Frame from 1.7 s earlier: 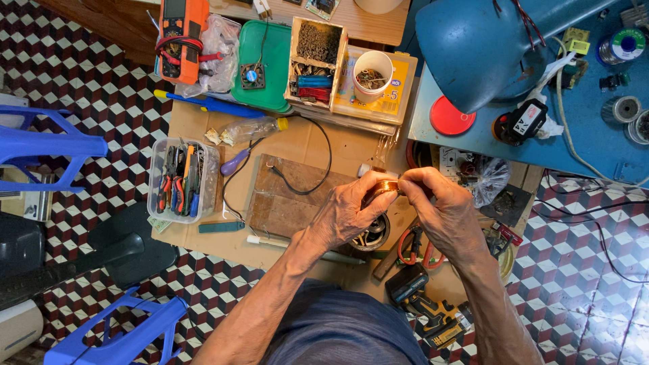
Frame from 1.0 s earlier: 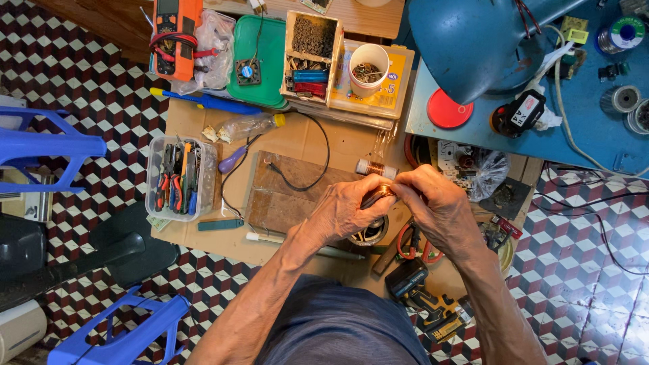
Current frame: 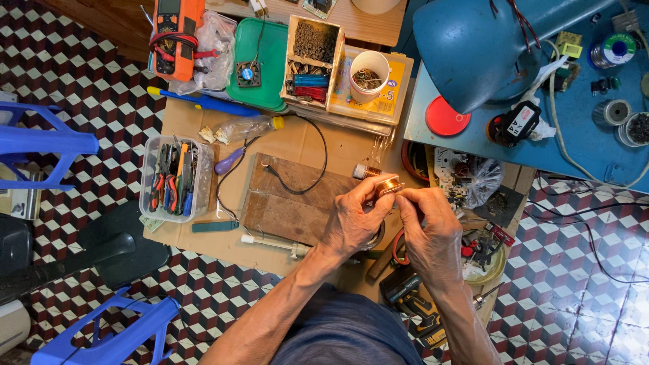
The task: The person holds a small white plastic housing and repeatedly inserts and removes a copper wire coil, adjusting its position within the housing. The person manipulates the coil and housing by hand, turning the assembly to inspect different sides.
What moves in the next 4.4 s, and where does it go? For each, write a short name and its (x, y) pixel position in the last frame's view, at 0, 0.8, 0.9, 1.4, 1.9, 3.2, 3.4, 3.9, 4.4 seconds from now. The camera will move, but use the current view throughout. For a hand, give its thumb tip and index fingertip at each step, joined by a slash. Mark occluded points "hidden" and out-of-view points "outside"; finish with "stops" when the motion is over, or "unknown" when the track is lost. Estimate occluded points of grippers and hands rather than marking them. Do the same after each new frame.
small white plastic housing with copper coil: (387, 188) (386, 189) (390, 188) (394, 177) (394, 149) (408, 134) (408, 134) (408, 137) (408, 143)
left hand: (392, 195)/(391, 176) (386, 196)/(394, 182) (381, 191)/(394, 181) (384, 164)/(396, 162) (378, 127)/(394, 130) (395, 121)/(417, 116) (393, 120)/(416, 115) (397, 126)/(413, 121) (402, 138)/(416, 122)
right hand: (399, 199)/(404, 195) (396, 198)/(398, 191) (394, 197)/(397, 189) (397, 187)/(404, 185) (418, 180)/(418, 181) (423, 133)/(430, 123) (422, 133)/(428, 124) (418, 137)/(425, 134) (423, 139)/(429, 131)

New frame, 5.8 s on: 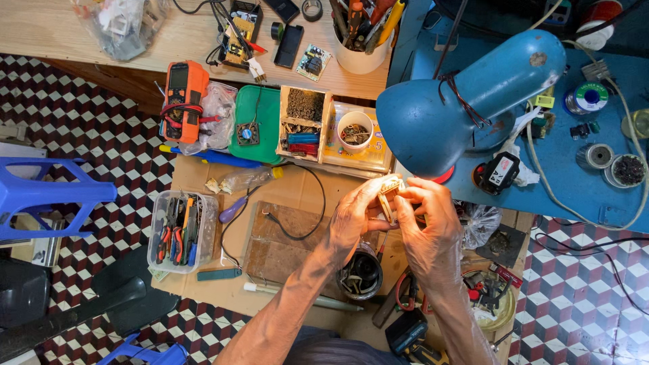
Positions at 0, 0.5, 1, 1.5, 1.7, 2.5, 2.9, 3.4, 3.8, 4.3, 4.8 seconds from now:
right hand: (399, 201)/(403, 192) (393, 201)/(401, 188) (393, 199)/(400, 189) (392, 199)/(401, 188) (393, 201)/(402, 186) (395, 200)/(404, 189) (396, 201)/(403, 194) (394, 201)/(401, 190) (395, 201)/(399, 191) (408, 202)/(410, 192) (380, 222)/(412, 190)

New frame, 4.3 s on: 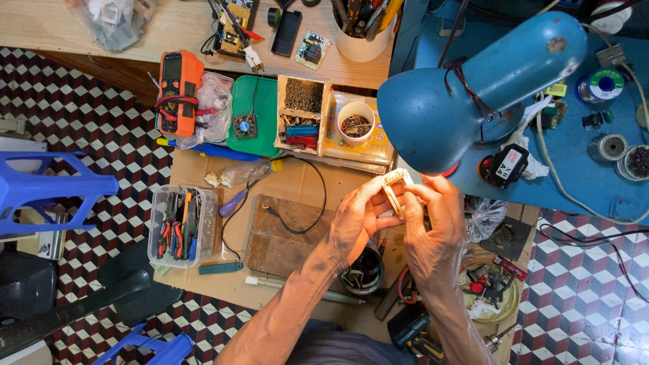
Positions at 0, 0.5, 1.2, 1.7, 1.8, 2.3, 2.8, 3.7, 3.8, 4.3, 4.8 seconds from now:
left hand: (375, 180)/(399, 174) (368, 180)/(391, 177) (383, 187)/(390, 172) (384, 195)/(391, 170) (383, 196)/(390, 172) (382, 198)/(387, 177) (384, 201)/(387, 177) (382, 195)/(390, 187) (382, 195)/(387, 184) (385, 196)/(388, 179) (374, 195)/(384, 184)
right hand: (410, 199)/(413, 188) (381, 219)/(415, 187) (390, 218)/(413, 190) (391, 218)/(414, 190) (391, 218)/(414, 190) (386, 222)/(414, 193) (391, 206)/(393, 193) (392, 210)/(395, 208) (397, 209)/(398, 208) (405, 207)/(395, 208) (388, 212)/(392, 202)

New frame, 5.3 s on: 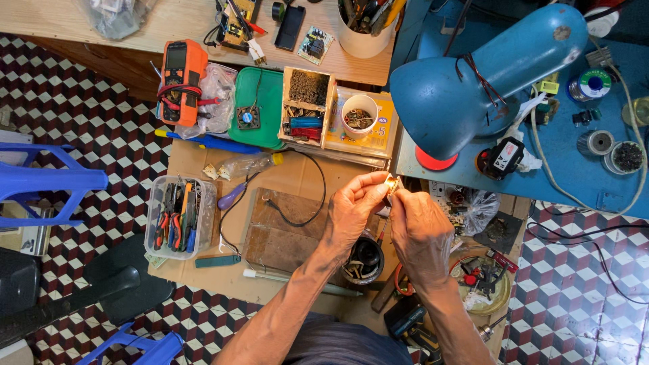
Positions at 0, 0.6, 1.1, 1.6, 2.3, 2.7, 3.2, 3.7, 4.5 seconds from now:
right hand: (394, 199)/(398, 197) (408, 205)/(411, 198) (395, 204)/(397, 200) (394, 217)/(409, 197) (393, 217)/(402, 203) (390, 206)/(397, 199) (408, 204)/(405, 201) (391, 205)/(397, 197) (410, 210)/(405, 210)

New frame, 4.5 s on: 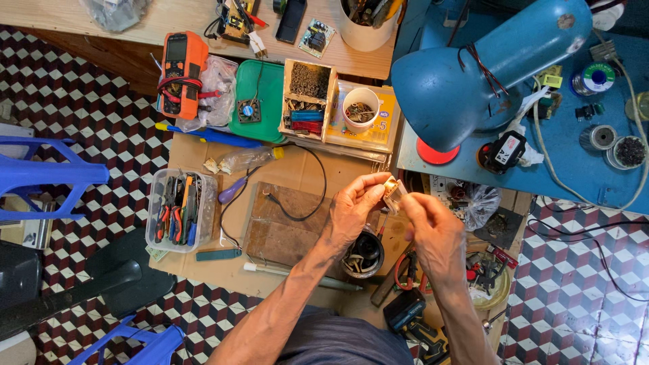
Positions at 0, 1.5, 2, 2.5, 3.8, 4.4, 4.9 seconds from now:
small white plastic housing with copper coil: (393, 193) (413, 185) (416, 182) (412, 185) stops
left hand: (381, 187)/(389, 175) (407, 180)/(413, 160) (410, 183)/(413, 162) (394, 172)/(404, 160) (405, 180)/(405, 159) (410, 180)/(406, 159) (406, 181)/(412, 162)
right hand: (411, 206)/(406, 205) (428, 189)/(429, 180) (430, 187)/(428, 178) (431, 187)/(431, 174) (433, 189)/(432, 178) (434, 191)/(433, 178) (436, 194)/(436, 180)

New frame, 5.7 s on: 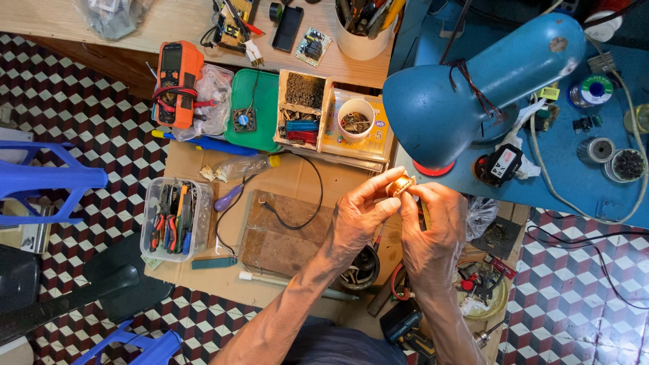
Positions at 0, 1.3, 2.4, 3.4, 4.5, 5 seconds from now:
small white plastic housing with copper coil: (402, 190) (399, 190) (393, 191) (388, 191) (390, 191) (395, 192)
left hand: (397, 202)/(399, 170) (385, 187)/(393, 170) (387, 193)/(389, 172) (381, 192)/(380, 170) (387, 192)/(391, 175) (395, 200)/(392, 175)
right hand: (406, 197)/(414, 190) (403, 200)/(407, 194) (397, 204)/(403, 198) (391, 215)/(396, 208) (395, 198)/(402, 186) (402, 197)/(406, 190)

